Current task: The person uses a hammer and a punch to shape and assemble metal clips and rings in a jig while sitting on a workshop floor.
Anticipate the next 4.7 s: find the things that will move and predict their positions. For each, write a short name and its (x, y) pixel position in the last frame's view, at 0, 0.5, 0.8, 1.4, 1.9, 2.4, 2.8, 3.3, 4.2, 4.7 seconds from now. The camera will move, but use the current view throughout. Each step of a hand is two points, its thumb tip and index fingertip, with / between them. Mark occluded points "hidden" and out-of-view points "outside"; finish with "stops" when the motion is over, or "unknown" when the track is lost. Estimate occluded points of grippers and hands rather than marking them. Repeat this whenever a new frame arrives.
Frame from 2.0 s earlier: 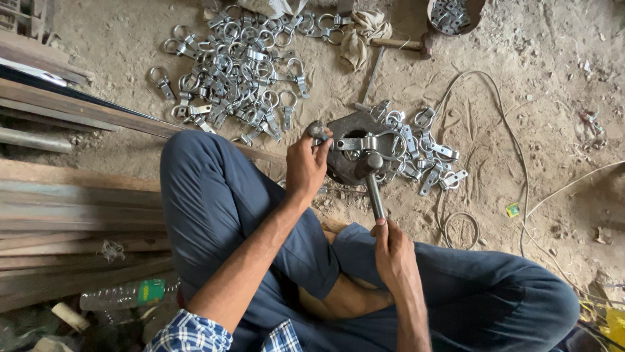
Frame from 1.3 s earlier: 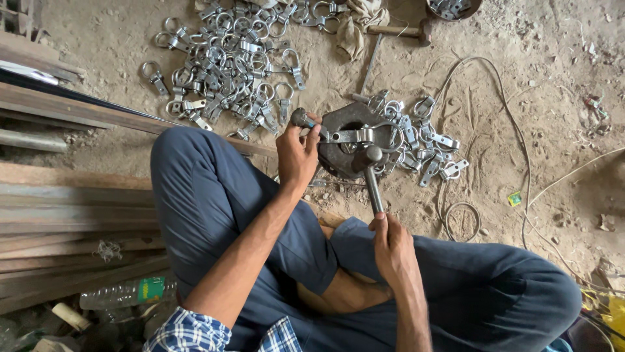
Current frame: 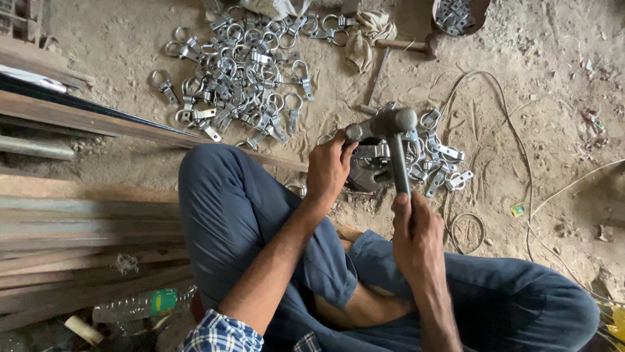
steel hammer with dark metal handle: (397, 156) (381, 152) (522, 91) (429, 209) (426, 221) (422, 217) (410, 212) (380, 185) (416, 343) (425, 349)
steel punch with blue band: (352, 135) (349, 135) (353, 134) (351, 136) (330, 145) (336, 147) (341, 147) (348, 149) outside outside
metal clip with ring: (375, 152) (369, 150) (379, 149) (382, 152) (382, 152) (383, 148) (384, 149) (385, 156) (380, 140) (380, 140)
left hand: (355, 141)/(346, 139) (353, 141)/(346, 140) (354, 140)/(349, 138) (355, 144)/(348, 140) (343, 147)/(341, 139) (350, 151)/(345, 143) (353, 153)/(347, 147) (358, 156)/(350, 151) outside outside
right hand: (404, 197)/(397, 210) (389, 187)/(390, 196) (470, 193)/(442, 205) (432, 247)/(412, 259) (435, 254)/(410, 262) (432, 250)/(407, 260) (407, 245)/(400, 253) (386, 222)/(392, 219) outside outside

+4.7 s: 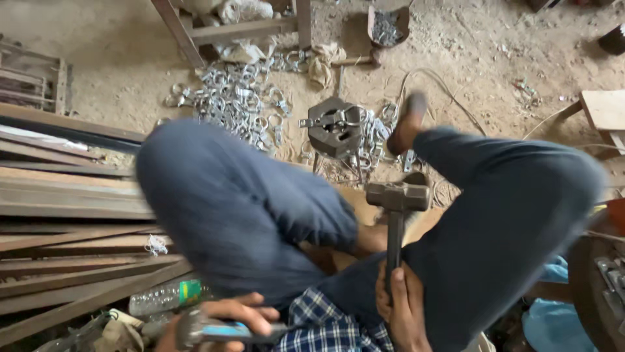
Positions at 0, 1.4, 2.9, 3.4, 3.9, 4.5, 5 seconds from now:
steel hammer with dark metal handle: (395, 230) (431, 172) (447, 165) (442, 164) (441, 161) (427, 153) (358, 99)
steel punch with blue band: (229, 331) (287, 128) (280, 125) (287, 109) (294, 110) (306, 107) (315, 111)
left hand: (239, 342)/(253, 326) (287, 134)/(279, 124) (283, 128)/(275, 124) (294, 111)/(289, 111) (305, 109)/(303, 106) (310, 105)/(312, 98) (316, 113)/(314, 102)
right hand: (398, 267)/(382, 275) (436, 199)/(428, 208) (441, 190)/(431, 203) (438, 184)/(429, 197) (437, 182)/(427, 194) (429, 175)/(418, 189) (362, 115)/(367, 121)

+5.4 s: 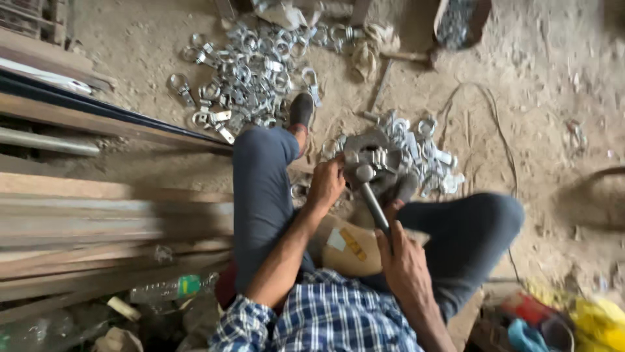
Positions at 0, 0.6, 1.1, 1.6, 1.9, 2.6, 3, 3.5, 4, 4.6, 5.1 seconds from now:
steel hammer with dark metal handle: (371, 198) (426, 244) (421, 245) (420, 245) (417, 244) (414, 245) (417, 243) (397, 251) (369, 239) (384, 247) (387, 248)
steel punch with blue band: (347, 160) (324, 156) (300, 151) (364, 117) (389, 146) (395, 140) (394, 135) (332, 193) (336, 226) (323, 224) (324, 225)
metal clip with ring: (377, 158) (372, 159) (349, 152) hidden hidden hidden hidden hidden hidden hidden hidden
metal clip with ring: hidden hidden hidden hidden (346, 161) (349, 162) (355, 160) (379, 165) stops
left hand: (344, 163)/(348, 150) (341, 160)/(331, 156) (323, 142)/(312, 150) (381, 136)/(372, 132) (396, 162)/(391, 138) (401, 154)/(395, 131) (405, 148)/(400, 138) (356, 198)/(346, 194) (355, 229)/(336, 216) (340, 218)/(334, 205) (341, 218)/(334, 205)
right hand: (376, 231)/(387, 219) (429, 277)/(418, 285) (428, 277)/(417, 285) (426, 278)/(415, 286) (425, 276)/(415, 285) (424, 276)/(414, 286) (426, 276)/(415, 287) (417, 277)/(426, 259) (387, 257)/(394, 244) (505, 259)/(522, 244) (418, 281)/(425, 263)

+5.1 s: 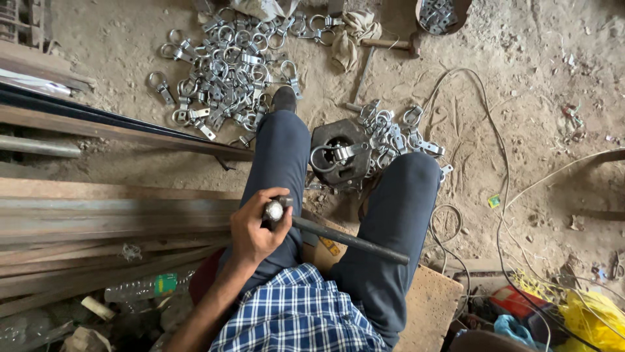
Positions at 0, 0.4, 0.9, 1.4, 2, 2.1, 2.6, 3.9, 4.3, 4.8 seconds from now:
steel hammer with dark metal handle: (337, 235) (335, 233) (333, 233) (327, 231) (324, 228) (323, 227) (324, 229) (327, 226) stops
left hand: (291, 205)/(283, 192) (291, 205)/(284, 193) (288, 205)/(280, 196) (290, 204)/(281, 199) (288, 206)/(277, 208) (289, 205)/(277, 207) (289, 206)/(277, 209) (290, 202)/(280, 202) stops
right hand: (363, 266)/(370, 248) (355, 266)/(363, 247) (366, 236)/(376, 217) (350, 163)/(344, 130) (353, 160)/(345, 138) (351, 159)/(346, 137) (348, 165)/(353, 116) (347, 188)/(319, 127) (351, 188)/(318, 130) (350, 189)/(318, 133)

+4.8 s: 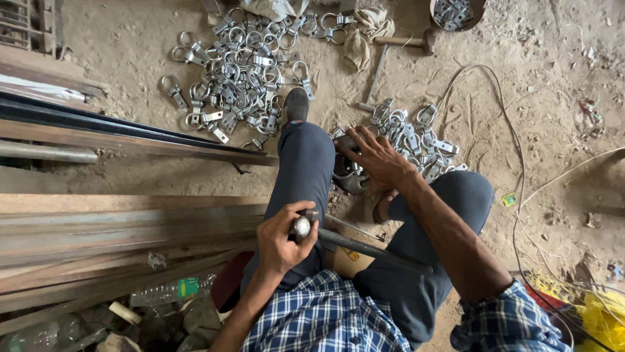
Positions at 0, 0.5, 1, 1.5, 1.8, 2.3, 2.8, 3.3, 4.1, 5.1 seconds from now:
steel hammer with dark metal handle: (354, 244) (353, 250) (354, 258) (356, 256) (356, 252) (352, 258) (347, 260) (405, 238) (382, 241) (394, 254)
steel punch with blue band: (300, 228) (300, 228) (298, 228) (298, 230) (301, 234) (299, 235) (294, 236) (279, 222) (292, 223) (279, 220)
metal clip with ring: (352, 166) (352, 165) (355, 166) (366, 165) (363, 165) (362, 173) stops
left hand: (317, 221)/(305, 223) (317, 220)/(306, 222) (315, 220)/(307, 211) (316, 222)/(307, 217) (316, 223)/(309, 219) (315, 223)/(310, 213) (308, 224)/(302, 223) (295, 214)/(296, 200) (307, 212)/(300, 199) (293, 209)/(290, 194)
right hand: (371, 201)/(338, 145) (361, 201)/(342, 141) (370, 203)/(341, 145) (405, 143)/(413, 132) (403, 160)/(399, 157) (410, 151)/(418, 146) (348, 259)/(356, 240) (409, 243)/(428, 230) (389, 226)/(387, 233) (400, 251)/(400, 237)

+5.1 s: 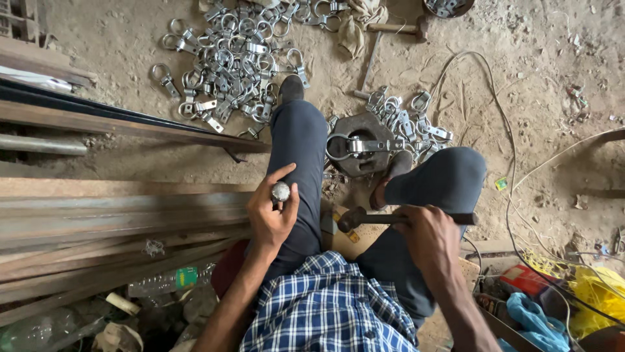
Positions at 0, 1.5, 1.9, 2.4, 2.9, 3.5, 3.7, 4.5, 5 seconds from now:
steel hammer with dark metal handle: (395, 219) (367, 173) (367, 180) (365, 185) (364, 189) (372, 193) stops
steel punch with blue band: (280, 194) (280, 196) (287, 193) (288, 192) (288, 192) (318, 201) (326, 201) (293, 180) (357, 198)
left hand: (294, 183)/(291, 168) (306, 193)/(281, 161) (311, 189)/(294, 167) (312, 188)/(295, 164) (312, 189)/(295, 166) (333, 216)/(331, 200) (341, 220)/(342, 200) (309, 193)/(311, 178) (350, 199)/(372, 207)
right hand: (398, 225)/(398, 211) (369, 193)/(375, 173) (367, 200)/(378, 174) (412, 200)/(412, 220) (395, 205)/(389, 212) (320, 264)/(319, 230) (317, 278)/(315, 243) (343, 279)/(363, 246) (318, 282)/(317, 261)

